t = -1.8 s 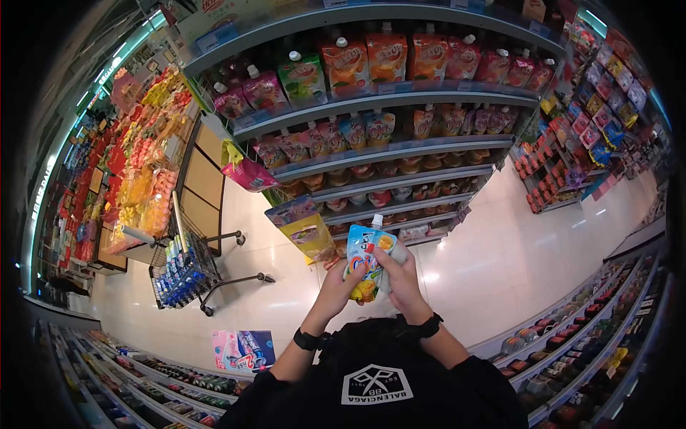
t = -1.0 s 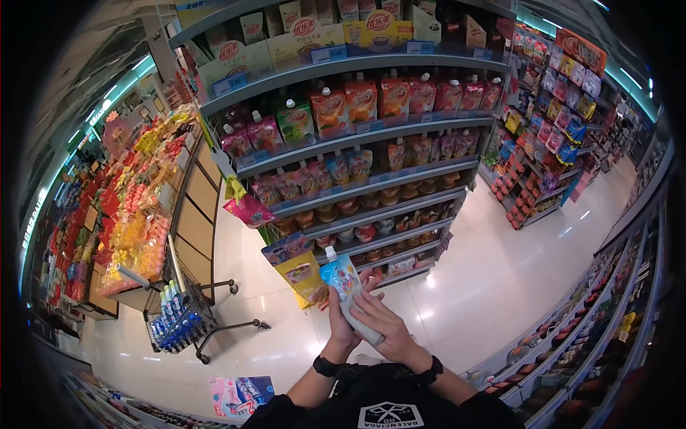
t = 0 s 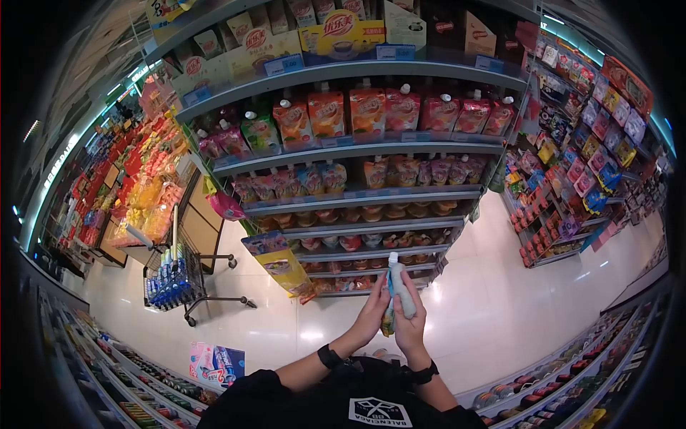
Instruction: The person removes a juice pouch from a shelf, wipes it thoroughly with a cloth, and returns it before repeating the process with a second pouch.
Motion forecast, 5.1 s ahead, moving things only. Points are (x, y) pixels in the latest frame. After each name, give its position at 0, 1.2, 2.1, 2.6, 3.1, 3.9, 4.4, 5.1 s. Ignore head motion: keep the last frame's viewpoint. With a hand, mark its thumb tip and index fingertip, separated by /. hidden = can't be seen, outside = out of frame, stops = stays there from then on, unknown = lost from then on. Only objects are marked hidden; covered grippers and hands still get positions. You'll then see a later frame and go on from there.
blue juice pouch: (388, 298) (362, 206) (354, 180) stops
orange juice pouch: (375, 174) (375, 174) (374, 172) (386, 183) (379, 208) (381, 231) (399, 264) (446, 260)
gray cleaning cloth: (403, 292) hidden (376, 186) (383, 197) (400, 202) (385, 208) (439, 274) (462, 278)
left hand: (383, 291)/(387, 274) (351, 211)/(353, 197) (343, 182)/(340, 173) (349, 180)/(341, 176) (370, 198)/(384, 203) (370, 215)/(387, 216) (380, 254)/(399, 244) (453, 282)/(435, 259)
right hand: (396, 296)/(403, 272) (360, 208)/(361, 189) (372, 173)/(379, 169) (388, 187)/(395, 179) (397, 187)/(404, 182) (388, 224)/(381, 201) (439, 286)/(433, 268) (452, 274)/(449, 264)

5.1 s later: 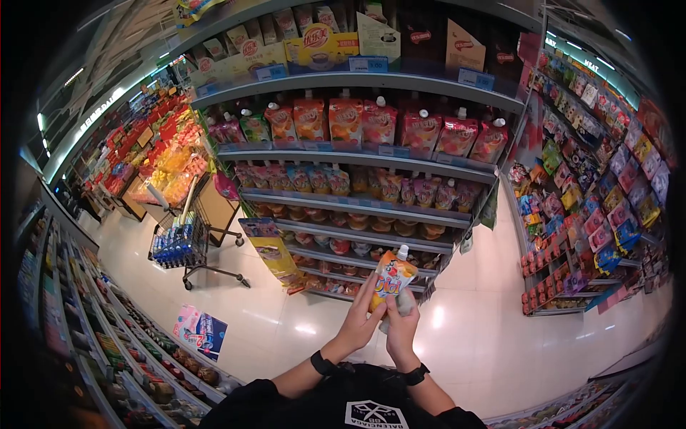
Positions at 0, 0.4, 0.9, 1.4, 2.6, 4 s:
orange juice pouch: (390, 281) (374, 270) (354, 260) (366, 284) (310, 260) (360, 244)
gray cleaning cloth: (403, 304) (377, 286) (350, 294) (380, 263) (324, 304) (372, 259)
left hand: (385, 304)/(374, 276) (365, 284)/(373, 267) (339, 272)/(349, 259) (362, 287)/(367, 271) (295, 270)/(319, 253) (361, 247)/(349, 224)
right hand: (390, 297)/(395, 286) (371, 301)/(376, 274) (355, 308)/(349, 278) (375, 278)/(379, 246) (329, 316)/(315, 292) (358, 260)/(365, 248)

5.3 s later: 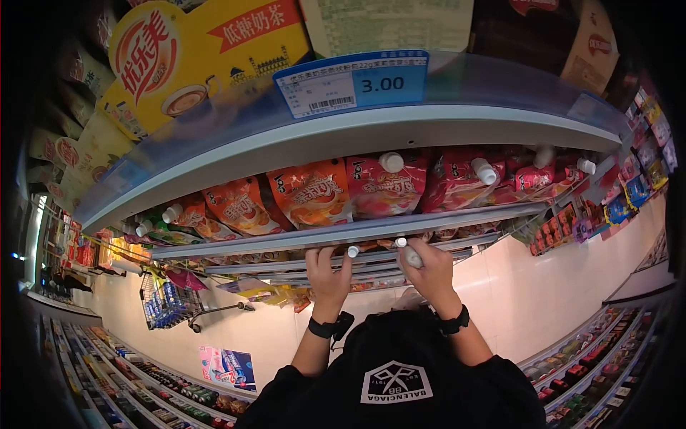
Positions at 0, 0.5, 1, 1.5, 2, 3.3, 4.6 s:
orange juice pouch: (401, 247) (399, 284) (381, 309) (388, 315) (354, 351) (437, 400) (393, 386)
gray cleaning cloth: (412, 257) (423, 307) (423, 318) (384, 356) (382, 409) (465, 414) (416, 428)
left hand: (344, 251)/(335, 242) (377, 303)/(374, 283) (381, 325)/(384, 299) (363, 326)/(391, 315) (344, 369)/(366, 353) (433, 417)/(439, 396) (385, 409)/(400, 386)
right hand: (403, 254)/(408, 243) (408, 302)/(418, 293) (420, 311)/(428, 293) (391, 370)/(379, 353) (399, 412)/(377, 409) (457, 419)/(462, 412) (426, 428)/outside

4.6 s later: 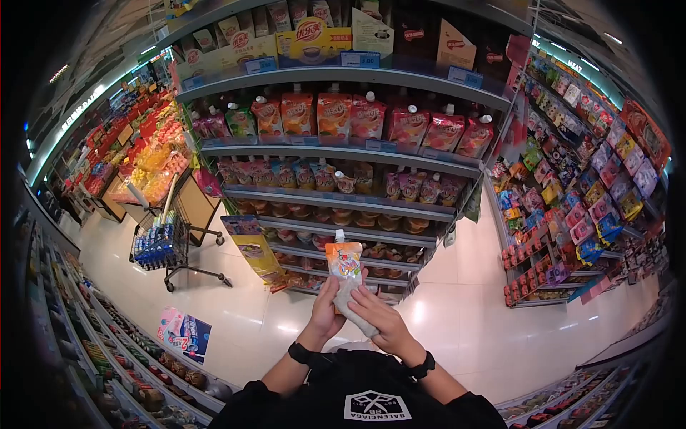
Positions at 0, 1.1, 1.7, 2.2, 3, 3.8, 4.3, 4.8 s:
orange juice pouch: (344, 269) (338, 277) (377, 291) (378, 262) (369, 197) (377, 186) hidden hidden
gray cleaning cloth: (355, 309) (370, 308) (378, 331) (406, 300) hidden (393, 196) (408, 190) (408, 194)
left hand: (332, 276)/(350, 264) (341, 287)/(341, 269) (376, 305)/(357, 273) (388, 267)/(384, 256) (363, 199)/(364, 188) (381, 197)/(384, 190) (388, 184)/(383, 184) (376, 180)/(377, 179)
right hand: (365, 322)/(349, 303) (366, 321)/(368, 296) (384, 312)/(378, 301) (415, 300)/(413, 280) (370, 204)/(377, 184) (394, 201)/(396, 176) (407, 193)/(410, 175) (406, 197)/(408, 178)

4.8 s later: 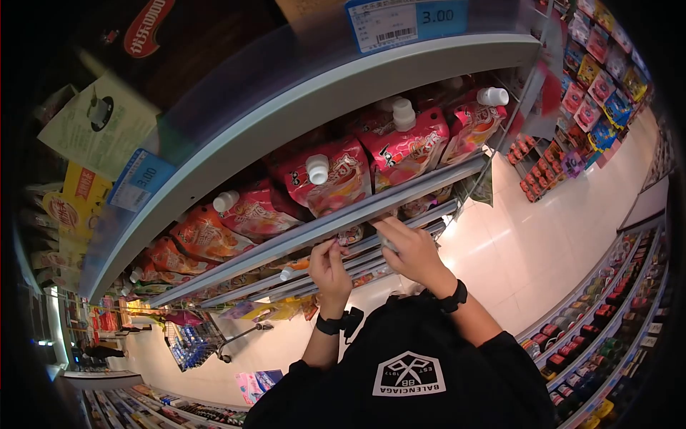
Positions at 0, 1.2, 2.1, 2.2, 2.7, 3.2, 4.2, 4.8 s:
purple juice pouch: (349, 236) (352, 274) (421, 326) (424, 323) (452, 375) (445, 393) (454, 389) (445, 382)
gray cleaning cloth: (389, 246) (409, 271) (435, 341) (443, 362) (460, 402) (482, 384) (465, 412) (456, 408)
left hand: (334, 245)/(336, 240) (353, 282)/(367, 271) (404, 333)/(423, 315) (409, 341)/(424, 322) (443, 389)/(441, 364) (429, 400)/(433, 380) (438, 403)/(454, 376) (435, 393)/(442, 373)
right hand: (388, 250)/(376, 222) (412, 251)/(422, 229) (445, 358)/(433, 346) (454, 373)/(440, 368) (470, 403)/(461, 401) (491, 381)/(485, 369) (469, 412)/(459, 414) (469, 406)/(452, 412)

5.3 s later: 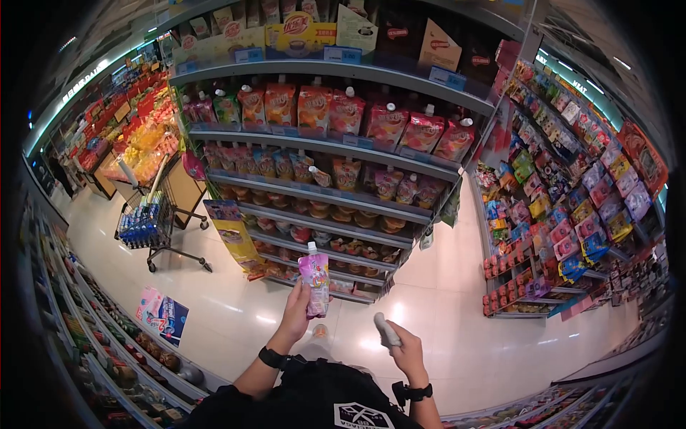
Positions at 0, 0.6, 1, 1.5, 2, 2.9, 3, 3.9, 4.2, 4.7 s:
purple juice pouch: (314, 283) (312, 238) (353, 215) (364, 199) (362, 187) (369, 180) (369, 180) (369, 180) (369, 180) hidden
gray cleaning cloth: (386, 331) (442, 301) (355, 257) (370, 223) (382, 198) (384, 206) (383, 208) (385, 213) (394, 210) (388, 183)
left hand: (306, 284)/(319, 277) (305, 236)/(315, 231) (355, 226)/(353, 203) (362, 207)/(359, 187) (365, 192)/(356, 183) (380, 211)/(383, 214) (379, 211)/(382, 214) (382, 212)/(387, 214) (385, 208)/(384, 205) (379, 185)/(372, 175)
right hand: (395, 342)/(388, 323) (451, 299)/(452, 292) (348, 246)/(357, 226) (368, 210)/(372, 190) (376, 198)/(380, 188) (395, 206)/(399, 193) (396, 210)/(398, 198) (397, 220)/(396, 213) (394, 220)/(397, 213) (394, 188)/(398, 180)

